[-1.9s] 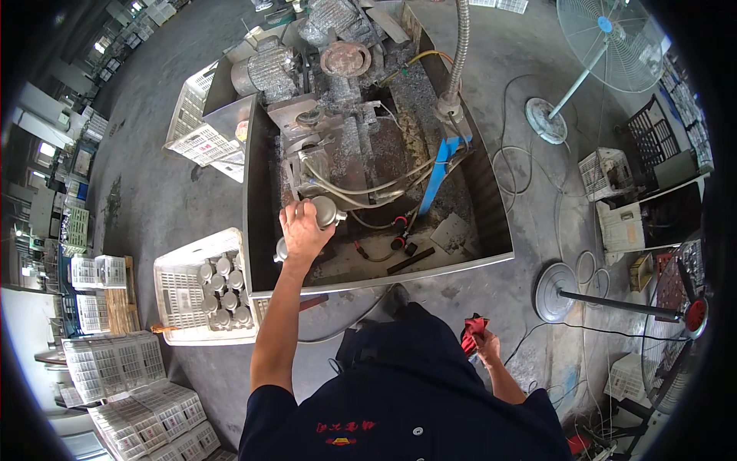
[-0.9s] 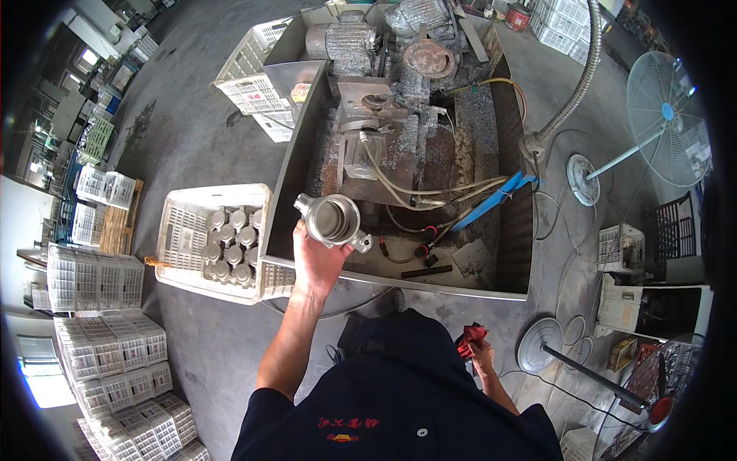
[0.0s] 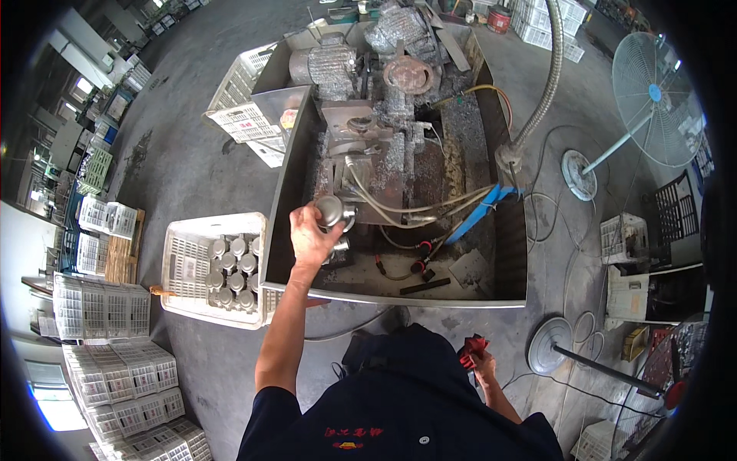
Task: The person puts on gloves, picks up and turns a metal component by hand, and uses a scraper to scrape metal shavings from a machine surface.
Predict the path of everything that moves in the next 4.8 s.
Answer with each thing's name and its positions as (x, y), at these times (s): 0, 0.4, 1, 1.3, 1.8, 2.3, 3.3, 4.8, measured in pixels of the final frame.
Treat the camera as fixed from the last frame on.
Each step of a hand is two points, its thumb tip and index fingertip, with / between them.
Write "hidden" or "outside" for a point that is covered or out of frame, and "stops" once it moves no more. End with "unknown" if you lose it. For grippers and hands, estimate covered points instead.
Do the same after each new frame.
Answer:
silver metal housing with side ports: (330, 213) (340, 208) (345, 212) stops
silver metal housing with side ports: (334, 251) (334, 251) (334, 251) (323, 245) (314, 246) (299, 252) (289, 240) (288, 265)
left hand: (339, 225)/(319, 206) (348, 223)/(331, 212) (344, 222)/(331, 213) (324, 260)/(318, 233) (310, 258)/(299, 231) (284, 258)/(302, 236) (268, 246)/(300, 231) (259, 253)/(289, 238)

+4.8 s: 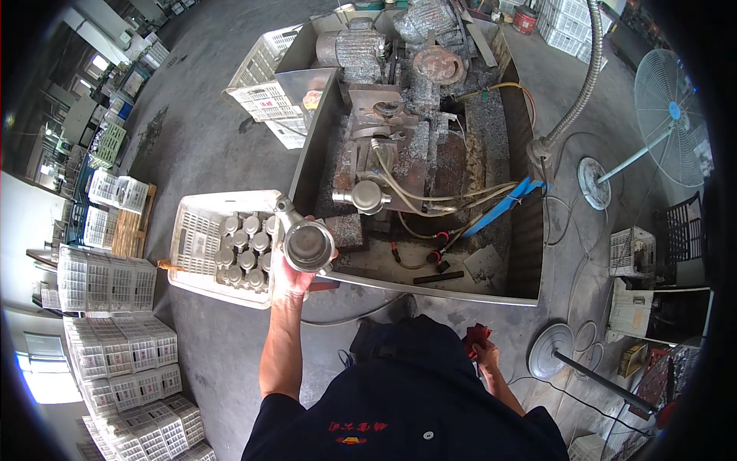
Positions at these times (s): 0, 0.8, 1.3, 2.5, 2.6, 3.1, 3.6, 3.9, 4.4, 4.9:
silver metal housing with side ports: (307, 244) (312, 227) (337, 227) stops
red and black work gloves: (476, 340) (477, 341) (480, 347) (426, 321) (424, 319) (386, 309) (358, 292) stops
left hand: (276, 231)/(308, 218) (303, 240)/(293, 212) (337, 241)/(335, 211) (421, 340)/(435, 307) (416, 340)/(429, 316) (373, 309)/(375, 304) (353, 277)/(352, 270) (367, 276)/(354, 268) (360, 270)/(350, 266) (363, 269)/(351, 264)
right hand: (474, 344)/(474, 341) (475, 345)/(475, 342) (477, 349)/(479, 346) (423, 338)/(424, 330) (418, 342)/(419, 333) (497, 284)/(507, 274) (513, 264)/(519, 259) (512, 262)/(517, 259) (511, 266)/(513, 264) (513, 267)/(513, 267)

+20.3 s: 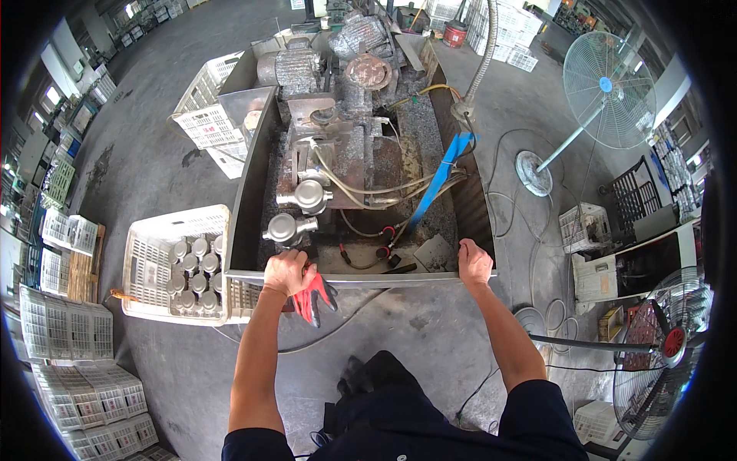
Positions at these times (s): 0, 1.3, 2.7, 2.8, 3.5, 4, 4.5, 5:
red and black work gloves: hidden (312, 295) (312, 297) (312, 296) (299, 305) (321, 309) (443, 307) (455, 358)
right hand: (464, 244)/(463, 243) (463, 243)/(463, 244) (462, 245)/(462, 246) (461, 245)/(462, 246) (451, 266)/(452, 262) (455, 277)/(458, 265) (448, 340)/(442, 321) (456, 363)/(451, 349)

